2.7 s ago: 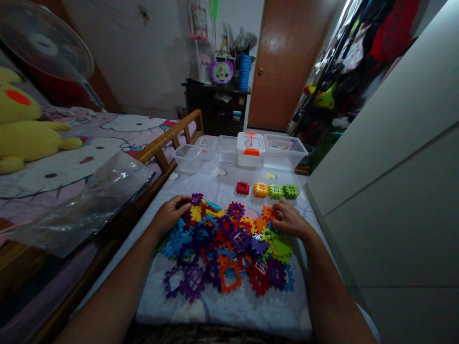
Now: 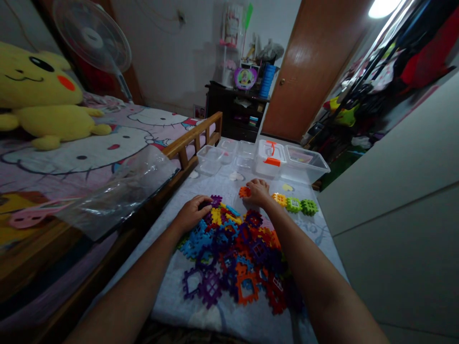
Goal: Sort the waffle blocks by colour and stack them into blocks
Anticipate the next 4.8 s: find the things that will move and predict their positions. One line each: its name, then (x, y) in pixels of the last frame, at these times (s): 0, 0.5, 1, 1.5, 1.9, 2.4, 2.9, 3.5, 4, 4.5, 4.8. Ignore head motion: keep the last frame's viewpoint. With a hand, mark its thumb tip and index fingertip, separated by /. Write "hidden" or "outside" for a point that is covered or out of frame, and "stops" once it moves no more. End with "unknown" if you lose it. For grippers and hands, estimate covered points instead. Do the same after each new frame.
dark indigo waffle block: (273, 259) (273, 259) (273, 259) (273, 259) (273, 259) (273, 259) (273, 259) (278, 251) (285, 235) (284, 229) (279, 227)
right hand: (243, 198)/(246, 189) (244, 198)/(246, 191) (285, 207)/(283, 200) (293, 237)/(287, 228) (283, 239)/(281, 229) (292, 233)/(288, 226) (283, 247)/(280, 233) (285, 256)/(282, 227) (284, 243)/(283, 225) (281, 240)/(283, 223) (280, 237)/(280, 222)

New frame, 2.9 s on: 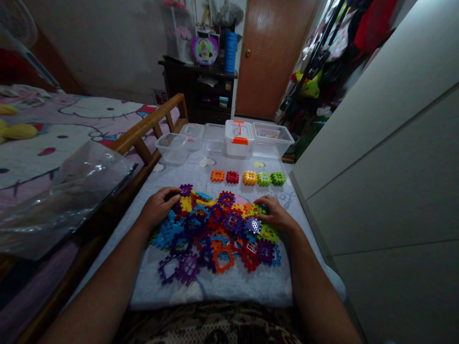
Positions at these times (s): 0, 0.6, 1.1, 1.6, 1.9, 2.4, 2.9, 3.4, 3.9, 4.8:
dark indigo waffle block: (253, 226) (252, 223) (256, 207) (255, 203) (251, 201) (254, 201) (255, 202) (253, 200) (241, 208) (244, 209)
left hand: (181, 196)/(181, 193) (181, 196)/(181, 192) (180, 196)/(181, 192) (179, 194)/(181, 191) (174, 190)/(176, 187) (209, 218)/(217, 209) (232, 227)/(239, 224) (233, 211)/(247, 203) (230, 211)/(237, 197) (241, 216)/(250, 204)
right hand: (256, 218)/(254, 207) (258, 225)/(254, 201) (256, 215)/(254, 199) (254, 213)/(254, 197) (252, 210)/(251, 197) (253, 210)/(252, 197) (255, 210)/(252, 198) (252, 208)/(250, 194) (240, 216)/(239, 198) (244, 218)/(245, 190)

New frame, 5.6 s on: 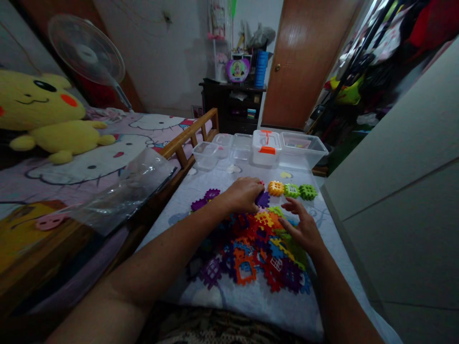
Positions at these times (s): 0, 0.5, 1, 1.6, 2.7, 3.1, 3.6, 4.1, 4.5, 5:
dark indigo waffle block: (263, 199) (228, 178) stops
left hand: (258, 207)/(262, 195) (222, 185)/(227, 179) (224, 186)/(229, 181) (223, 186)/(229, 174) (227, 204)/(233, 202) (228, 205)/(233, 206) (227, 217)/(224, 216) (221, 201)/(224, 199) (218, 214)/(231, 200) (219, 214)/(230, 205)
right hand: (280, 218)/(285, 199) (298, 208)/(301, 199) (297, 208)/(299, 200) (295, 210)/(297, 202) (294, 210)/(294, 205) stops

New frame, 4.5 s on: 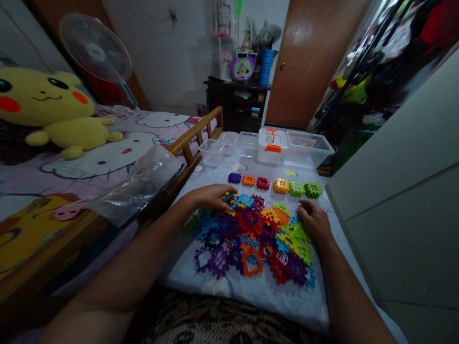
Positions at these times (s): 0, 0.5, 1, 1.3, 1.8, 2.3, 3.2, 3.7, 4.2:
light blue waffle block: (245, 201) (245, 201) (248, 196) (248, 199) (249, 199) (238, 190) (223, 176) stops
left hand: (225, 209)/(237, 196) (225, 210)/(236, 201) (243, 202)/(250, 193) (242, 207)/(248, 199) (244, 205)/(244, 201) unknown

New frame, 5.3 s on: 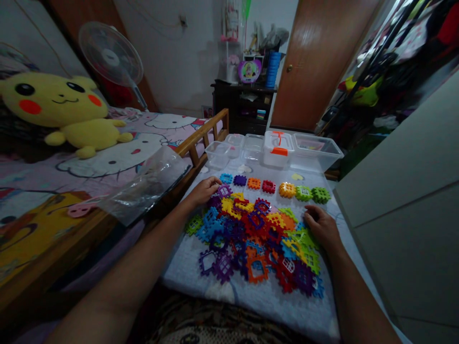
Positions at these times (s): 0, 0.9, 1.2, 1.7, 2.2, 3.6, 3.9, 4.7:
purple waffle block: (224, 191) (229, 194) (229, 194) (229, 194) (229, 194) (232, 190) (232, 192) (214, 176)
left hand: (219, 187)/(221, 187) (213, 203)/(215, 198) (215, 203)/(217, 194) (211, 192)/(213, 191) (215, 206)/(218, 195) (231, 198)/(233, 189) (230, 200)/(233, 193) (210, 183)/(216, 177)

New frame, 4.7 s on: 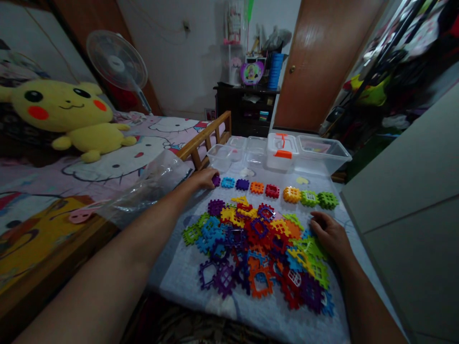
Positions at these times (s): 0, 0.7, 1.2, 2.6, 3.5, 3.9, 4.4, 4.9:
lime green waffle block: hidden hidden hidden (293, 221) (303, 215) (303, 219) stops
left hand: (212, 187)/(218, 181) (215, 187)/(222, 180) (210, 187)/(219, 180) (218, 202)/(218, 197) stops
right hand: (311, 221)/(310, 215) (311, 221)/(310, 216) (311, 221)/(310, 216) (307, 225)/(303, 219) (313, 243)/(310, 232) (318, 231)/(315, 228) (318, 226)/(314, 218) (323, 254)/(326, 254)

